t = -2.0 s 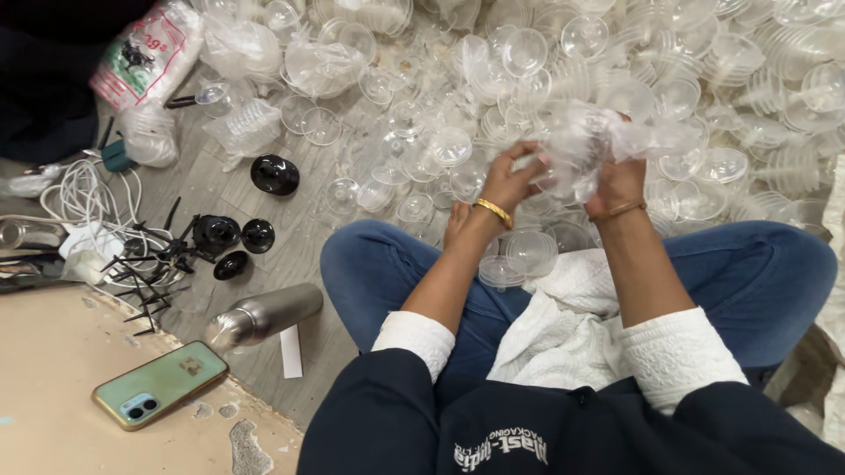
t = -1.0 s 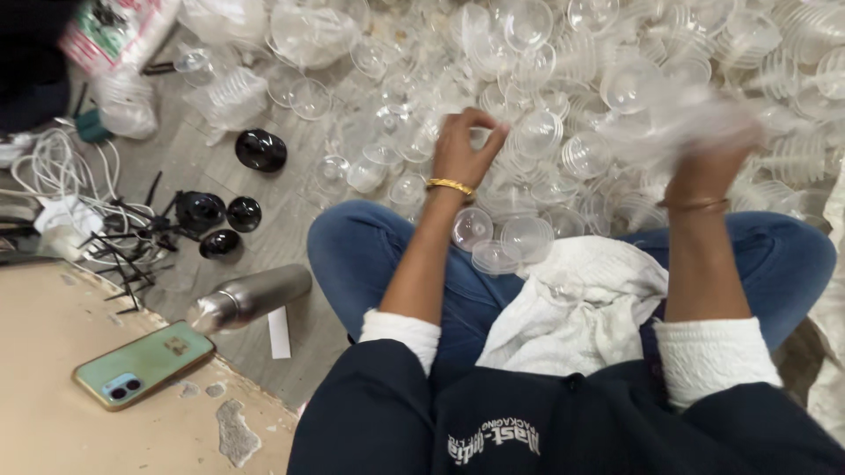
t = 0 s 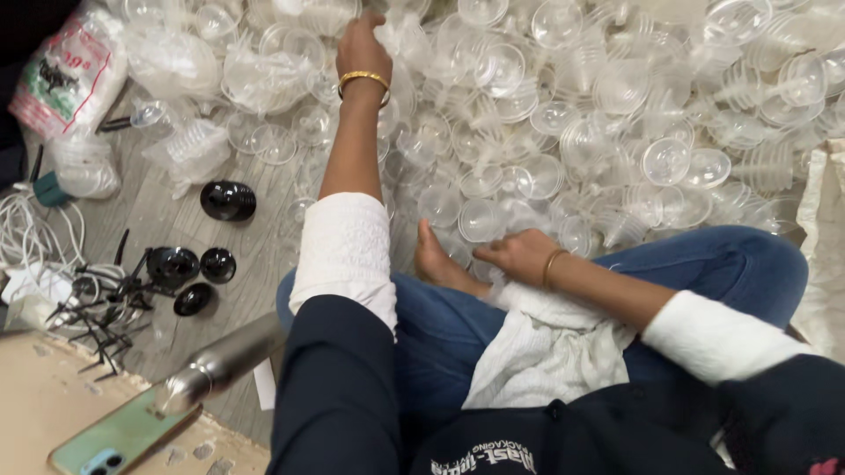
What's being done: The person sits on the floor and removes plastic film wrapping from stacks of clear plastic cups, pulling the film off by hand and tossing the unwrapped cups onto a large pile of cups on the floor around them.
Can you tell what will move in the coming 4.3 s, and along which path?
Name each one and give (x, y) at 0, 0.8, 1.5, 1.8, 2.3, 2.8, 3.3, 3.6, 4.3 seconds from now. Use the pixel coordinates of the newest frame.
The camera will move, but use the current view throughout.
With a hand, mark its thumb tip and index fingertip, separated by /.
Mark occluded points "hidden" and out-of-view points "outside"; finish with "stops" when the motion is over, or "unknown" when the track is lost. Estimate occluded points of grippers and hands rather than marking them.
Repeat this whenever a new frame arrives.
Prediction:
crumpled clear plastic film: (508, 270) (525, 171) (564, 108) (620, 128) (523, 152) (576, 141) (577, 131) (577, 129) (571, 190)
stack of clear plastic cups: (400, 46) (432, 106) (488, 104) hidden hidden hidden hidden hidden hidden
left hand: (371, 40)/(380, 11) (401, 83)/(400, 79) (483, 98)/(470, 102) (401, 101)/(393, 68) (506, 136)/(498, 101) (559, 182)/(553, 120) (523, 138)/(539, 137) (483, 113)/(490, 118) outside
right hand: (506, 253)/(480, 242) (475, 148)/(482, 95) (546, 117)/(539, 104) (614, 114)/(676, 59) (540, 147)/(543, 118) (566, 128)/(579, 119) (566, 122)/(568, 120) (599, 109)/(587, 107) (544, 162)/(545, 133)

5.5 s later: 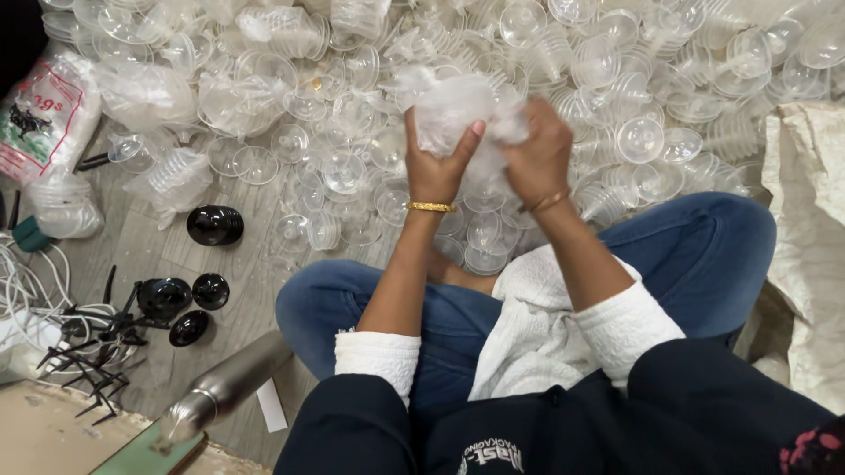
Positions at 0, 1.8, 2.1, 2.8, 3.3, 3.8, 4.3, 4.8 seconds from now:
crumpled clear plastic film: (504, 132) (553, 170) (581, 185) (484, 173) (496, 140) (535, 73) (532, 106) (502, 152)
stack of clear plastic cups: hidden hidden outside (431, 123) (444, 124) (470, 146) (470, 171) (468, 192)
left hand: (474, 131)/(435, 107) (457, 68)/(455, 64) outside (455, 146)/(392, 116) (470, 138)/(418, 110) (425, 118)/(430, 104) (460, 119)/(455, 117) (469, 115)/(469, 94)
right hand: (506, 130)/(517, 112) (560, 152)/(558, 139) (579, 165)/(553, 145) (482, 158)/(479, 142) (483, 149)/(491, 137) (508, 93)/(499, 93) (499, 125)/(486, 123) (501, 154)/(495, 128)

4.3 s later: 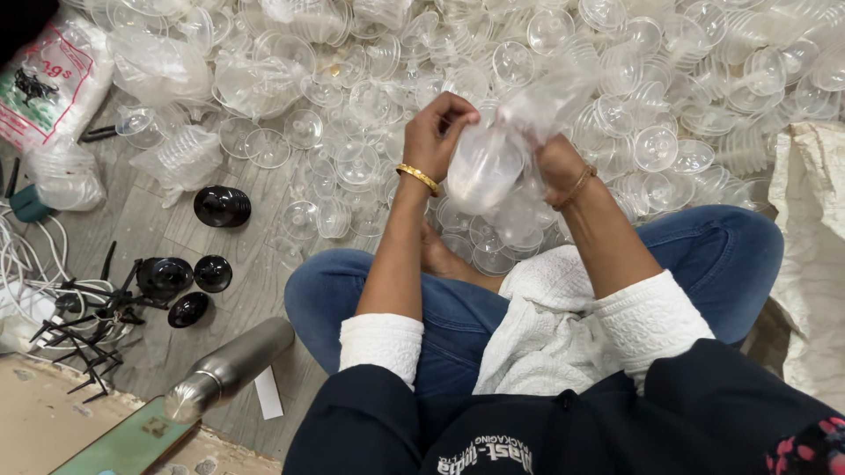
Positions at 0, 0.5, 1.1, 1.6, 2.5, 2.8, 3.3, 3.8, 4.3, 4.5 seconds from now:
crumpled clear plastic film: (548, 108) (515, 152) (578, 179) (522, 169) (551, 94) (568, 103) (549, 98) (557, 114) (503, 164) (504, 158)
stack of clear plastic cups: (483, 169) (479, 190) (475, 214) (475, 214) (475, 214) (475, 214) (475, 214) hidden hidden hidden
stack of clear plastic cups: (383, 9) (383, 9) outside (460, 114) (486, 113) (482, 128) (504, 146) hidden hidden hidden
left hand: (474, 117)/(470, 114) (486, 112)/(488, 92) (409, 24)/outside (437, 147)/(424, 92) (453, 120)/(450, 102) (446, 106)/(462, 93) (457, 131)/(461, 130) (489, 145)/(487, 140) (469, 147)/(472, 132) (473, 143)/(467, 118)
right hand: (513, 125)/(501, 123) (513, 154)/(508, 128) (565, 163)/(563, 148) (505, 148)/(496, 131) (529, 111)/(525, 98) (531, 102)/(517, 97) (521, 104)/(527, 92) (556, 103)/(561, 91) (483, 166)/(483, 143) (486, 166)/(484, 159)

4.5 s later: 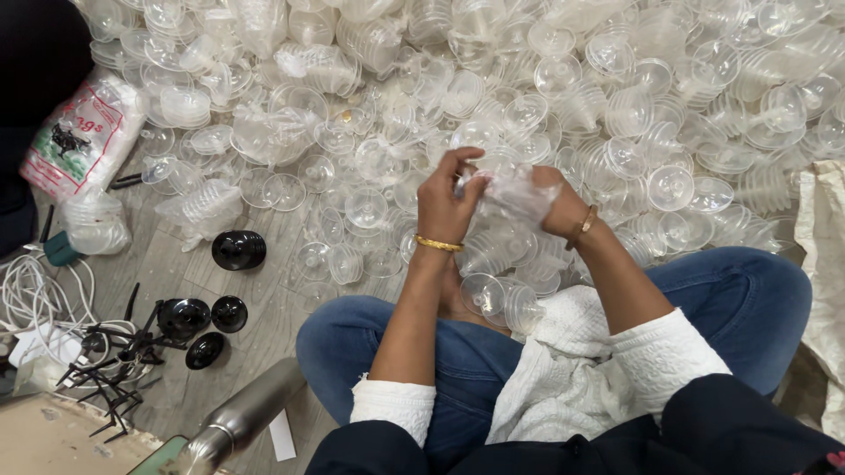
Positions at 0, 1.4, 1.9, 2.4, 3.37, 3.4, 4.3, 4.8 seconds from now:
crumpled clear plastic film: (515, 194) (531, 200) (536, 180) (560, 127) (530, 162) (532, 161) (491, 170) (560, 136)
stack of clear plastic cups: hidden (467, 122) (472, 150) (491, 165) (478, 199) (478, 199) (480, 205) (490, 149)
left hand: (483, 180)/(476, 156) (480, 158)/(443, 135) (511, 166)/(458, 124) (490, 152)/(478, 120) (453, 133)/(472, 136) (453, 134)/(469, 139) (479, 155)/(476, 142) (495, 163)/(481, 125)
right hand: (497, 201)/(494, 193) (508, 193)/(503, 164) (512, 176)/(515, 162) (538, 139)/(537, 125) (491, 168)/(496, 136) (490, 167)/(494, 139) (497, 172)/(499, 157) (550, 148)/(538, 146)

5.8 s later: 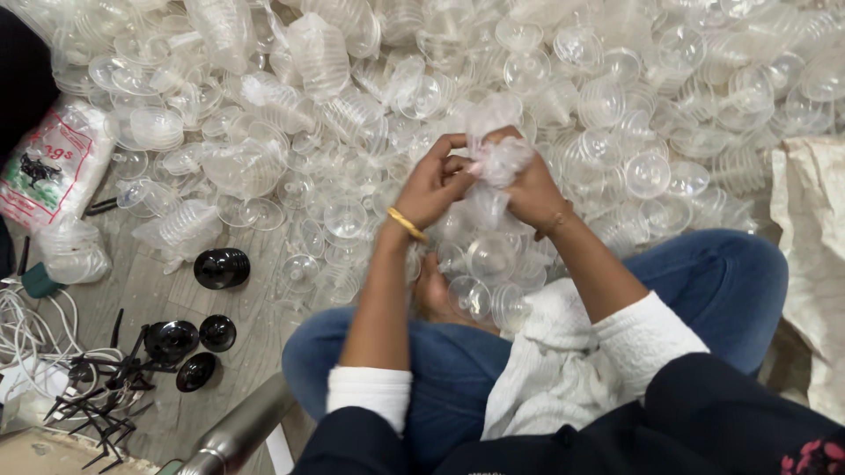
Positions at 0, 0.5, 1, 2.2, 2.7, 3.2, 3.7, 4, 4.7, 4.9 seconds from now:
crumpled clear plastic film: (496, 161) (552, 202) (480, 208) (543, 158) (511, 166) (544, 144) (514, 160) (432, 179) (442, 214) (453, 192)
stack of clear plastic cups: (317, 55) (355, 58) (420, 199) (469, 220) (472, 214) (472, 197) hidden hidden hidden hidden
left hand: (472, 174)/(475, 148) (402, 87)/(371, 30) (453, 197)/(392, 167) (445, 167)/(443, 169) (463, 176)/(453, 153) (439, 155)/(427, 134) (509, 191)/(497, 149) (430, 173)/(437, 156) (402, 175)/(431, 136) (414, 183)/(446, 154)
right hand: (476, 179)/(482, 155) (525, 191)/(529, 177) (463, 212)/(464, 201) (493, 170)/(479, 163) (501, 169)/(496, 157) (542, 133)/(533, 131) (491, 158)/(506, 129) (433, 217)/(414, 172) (427, 244)/(434, 195) (419, 215)/(429, 180)

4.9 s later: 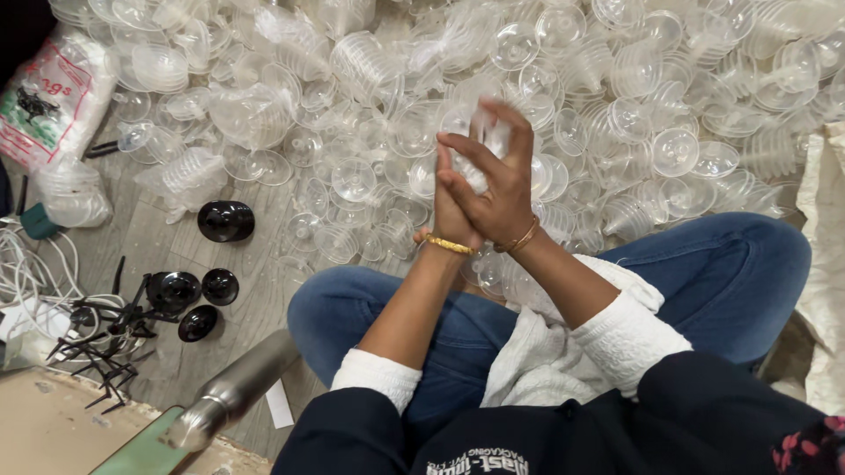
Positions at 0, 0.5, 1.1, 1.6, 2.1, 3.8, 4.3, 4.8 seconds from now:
crumpled clear plastic film: (469, 158) (508, 177) (494, 168) (507, 151) (542, 136) (624, 154) (585, 114) (536, 146)
stack of clear plastic cups: (363, 69) (365, 47) (442, 134) (443, 129) (493, 156) hidden hidden hidden
stack of clear plastic cups: hidden hidden hidden hidden hidden hidden (538, 43) (469, 137)
left hand: (428, 147)/(463, 118) (390, 48)/(354, 25) (460, 153)/(401, 97) (473, 137)/(413, 106) (455, 152)/(455, 97) unknown
right hand: (433, 179)/(445, 143) (479, 173)/(497, 160) (460, 179)/(475, 134) (480, 145)/(497, 145) (535, 110)/(532, 104) (608, 145)/(614, 152) (554, 106)/(571, 79) (517, 143)/(528, 138)

